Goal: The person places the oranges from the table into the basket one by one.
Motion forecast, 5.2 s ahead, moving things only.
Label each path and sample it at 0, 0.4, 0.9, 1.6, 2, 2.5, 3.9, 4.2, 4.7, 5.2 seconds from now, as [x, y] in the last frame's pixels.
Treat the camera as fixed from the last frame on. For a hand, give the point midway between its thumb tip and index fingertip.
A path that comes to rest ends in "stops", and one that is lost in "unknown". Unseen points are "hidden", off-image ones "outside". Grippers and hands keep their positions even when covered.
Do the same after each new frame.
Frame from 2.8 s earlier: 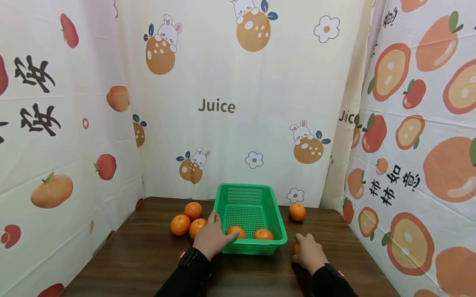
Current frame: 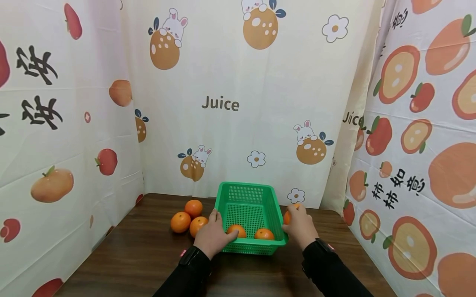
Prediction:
orange: [290, 218] [286, 216] [278, 214] [270, 211] [264, 211] [263, 212] [262, 219] stops
right hand: [286, 219] [281, 217] [271, 215] [262, 212] [257, 211] [256, 208] [255, 218] stops

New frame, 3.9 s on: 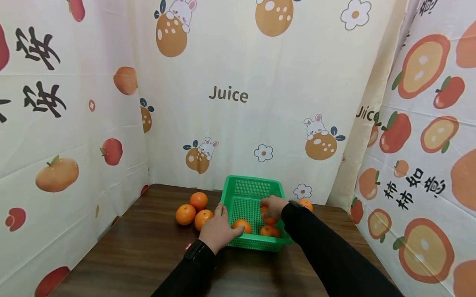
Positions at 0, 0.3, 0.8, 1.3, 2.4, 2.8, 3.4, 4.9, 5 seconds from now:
right hand: [261, 214] [261, 215] [263, 216] [263, 217] [264, 220] [264, 219] [264, 219] [270, 215] [271, 214]

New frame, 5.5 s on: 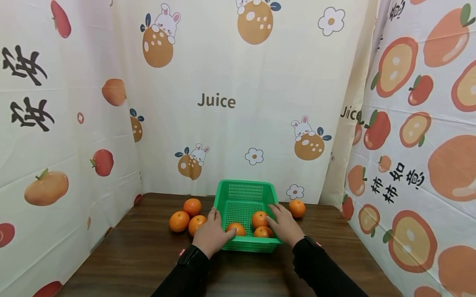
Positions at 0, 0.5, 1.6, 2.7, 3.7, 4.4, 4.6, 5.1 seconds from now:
right hand: [268, 213] [271, 213] [288, 210] [292, 205] [291, 209] [294, 209] [293, 210] [293, 219]

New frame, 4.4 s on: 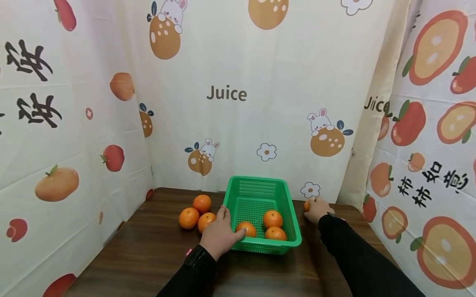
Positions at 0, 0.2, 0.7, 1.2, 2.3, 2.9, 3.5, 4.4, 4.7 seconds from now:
orange: [312, 206] [310, 207] [310, 216] [313, 225] [311, 233] [311, 235] [311, 235] [312, 233] [312, 229]
right hand: [309, 209] [308, 210] [307, 220] [307, 231] [304, 235] [304, 237] [305, 238] [305, 235] [306, 232]

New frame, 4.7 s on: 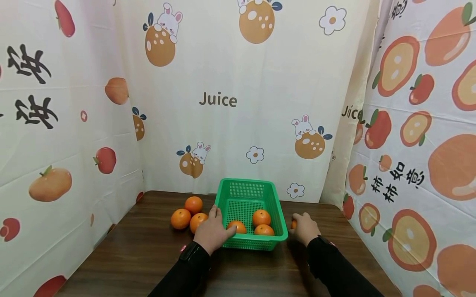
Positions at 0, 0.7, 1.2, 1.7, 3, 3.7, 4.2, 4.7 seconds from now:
orange: [297, 224] [298, 220] [297, 216] [297, 213] [288, 206] [283, 204] [279, 202] [275, 203]
right hand: [292, 228] [292, 224] [292, 219] [291, 216] [281, 209] [276, 207] [272, 205] [266, 206]

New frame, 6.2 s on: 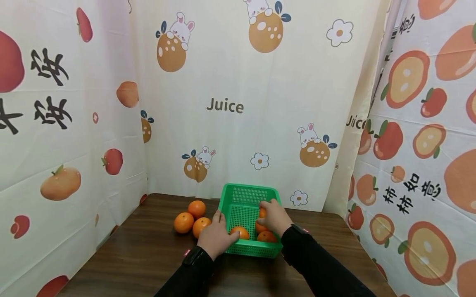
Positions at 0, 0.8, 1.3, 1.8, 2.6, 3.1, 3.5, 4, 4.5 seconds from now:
orange: [266, 213] [258, 217] [255, 220] [251, 222] [248, 227] [247, 228] [246, 229] stops
right hand: [257, 216] [248, 221] [245, 225] [243, 227] [241, 229] [240, 230] [240, 231] stops

